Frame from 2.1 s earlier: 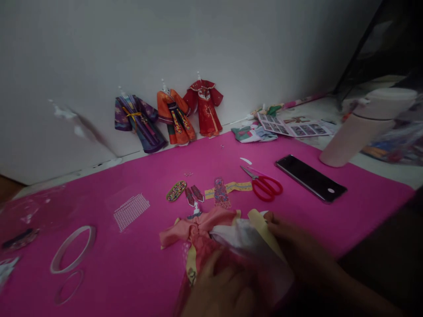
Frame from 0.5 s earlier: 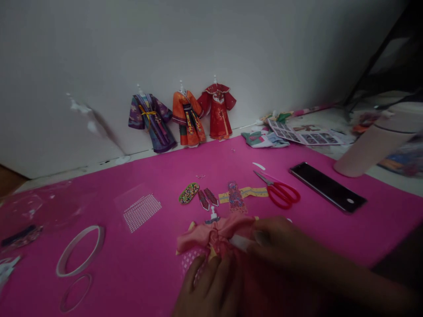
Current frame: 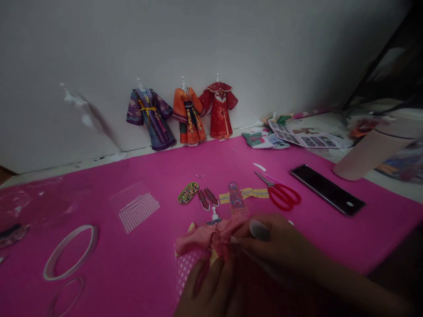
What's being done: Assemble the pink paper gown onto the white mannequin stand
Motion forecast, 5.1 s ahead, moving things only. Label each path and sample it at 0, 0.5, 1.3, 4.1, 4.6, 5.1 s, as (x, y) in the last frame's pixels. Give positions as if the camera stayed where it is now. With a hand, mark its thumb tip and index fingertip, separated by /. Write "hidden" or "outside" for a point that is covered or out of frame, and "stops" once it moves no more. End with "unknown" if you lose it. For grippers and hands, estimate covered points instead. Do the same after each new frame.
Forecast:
white mannequin in pink gown: (221, 252) (220, 253) (217, 256) (223, 275) (224, 275) (223, 271)
left hand: (234, 296)/(240, 277) (234, 295)/(242, 275) (237, 301)/(249, 275) (212, 280)/(218, 263) (212, 281)/(220, 263) (218, 288)/(228, 275)
right hand: (237, 243)/(227, 239) (238, 243)/(227, 238) (226, 255)/(224, 270) unknown

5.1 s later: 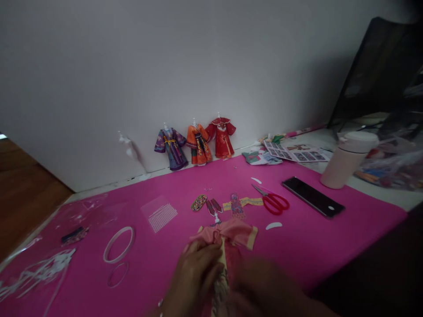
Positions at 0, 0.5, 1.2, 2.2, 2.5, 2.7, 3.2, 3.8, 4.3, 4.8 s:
white mannequin in pink gown: (225, 255) (223, 255) (223, 255) (224, 257) (223, 257) (221, 258) (220, 253) (223, 253) outside outside
left hand: (220, 263)/(228, 255) (219, 263)/(226, 254) (220, 263)/(224, 253) (219, 265)/(226, 255) (215, 262)/(221, 257) (213, 260)/(221, 259) (181, 238)/(185, 238) (176, 233)/(179, 233) unknown

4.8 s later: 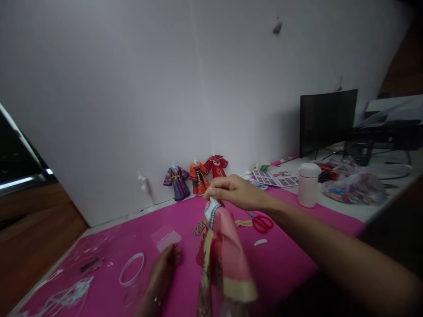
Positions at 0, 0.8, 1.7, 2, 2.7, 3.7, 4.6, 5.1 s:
white mannequin in pink gown: (219, 251) (227, 236) (232, 234) stops
left hand: (173, 242)/(177, 244) (203, 224)/(200, 218) (222, 206)/(221, 200) (222, 211)/(220, 203) (226, 220)/(220, 203) (223, 213)/(222, 203) (222, 209)/(221, 201) (228, 216)/(221, 204)
right hand: (207, 193)/(205, 202) (216, 197)/(208, 202) (236, 211)/(230, 199) (228, 215)/(224, 204) (228, 213)/(222, 205) (225, 217)/(223, 208) (234, 206)/(231, 202) (237, 219)/(236, 221)

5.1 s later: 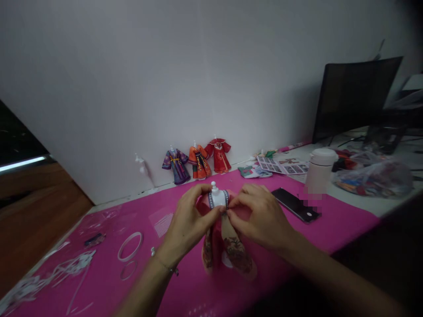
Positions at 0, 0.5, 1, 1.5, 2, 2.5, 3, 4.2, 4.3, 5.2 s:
left hand: (221, 205)/(215, 192) (222, 204)/(216, 193) (221, 205)/(216, 195) (211, 197)/(217, 194) (210, 201)/(210, 199) (208, 203)/(209, 193) (211, 206)/(209, 192) (200, 234)/(200, 234) (207, 234)/(207, 233) (216, 244)/(215, 249)
right hand: (231, 209)/(230, 211) (230, 206)/(232, 212) (230, 207)/(233, 215) (228, 194)/(226, 190) (217, 195)/(214, 195) (217, 194)/(213, 196) (216, 197)/(215, 196) (211, 192)/(209, 194) (211, 193)/(209, 193) (211, 190)/(214, 198)

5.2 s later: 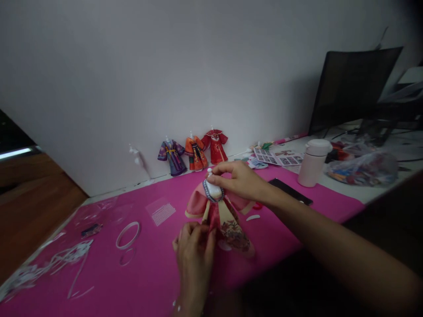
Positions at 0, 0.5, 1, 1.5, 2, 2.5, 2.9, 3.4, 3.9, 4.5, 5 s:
left hand: (213, 230)/(211, 234) (215, 239)/(210, 234) (213, 189)/(202, 173) (222, 191)/(211, 183) (218, 195)/(209, 189) (218, 194)/(209, 188) (218, 195)/(208, 188) (219, 197)/(209, 188) (224, 195)/(214, 185) (215, 194)/(205, 177) (200, 189)/(200, 182)
right hand: (208, 178)/(211, 186) (207, 179)/(206, 177) (256, 198)/(258, 202) (246, 232)/(234, 221) (240, 230)/(232, 226) (237, 236)/(230, 229) (247, 222)/(237, 218) (254, 228)/(245, 225) (243, 229)/(243, 219) (236, 241)/(233, 234) (236, 192)/(232, 188)

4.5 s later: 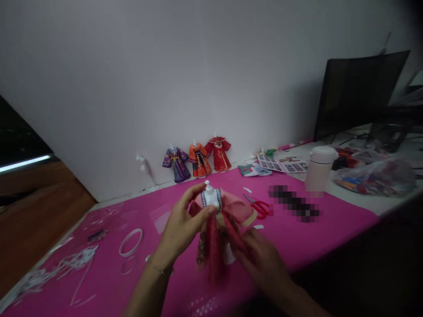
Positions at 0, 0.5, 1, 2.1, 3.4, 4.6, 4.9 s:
left hand: (214, 204)/(206, 186) (199, 199)/(200, 191) (204, 204)/(202, 194) (217, 206)/(211, 193) (218, 203)/(209, 196) (214, 201)/(209, 193) (214, 202)/(211, 194)
right hand: (238, 253)/(234, 246) (235, 202)/(231, 198) (213, 195)/(210, 192) (226, 208)/(224, 209) (226, 207)/(226, 215) (220, 209)/(222, 219) (227, 207)/(227, 214)

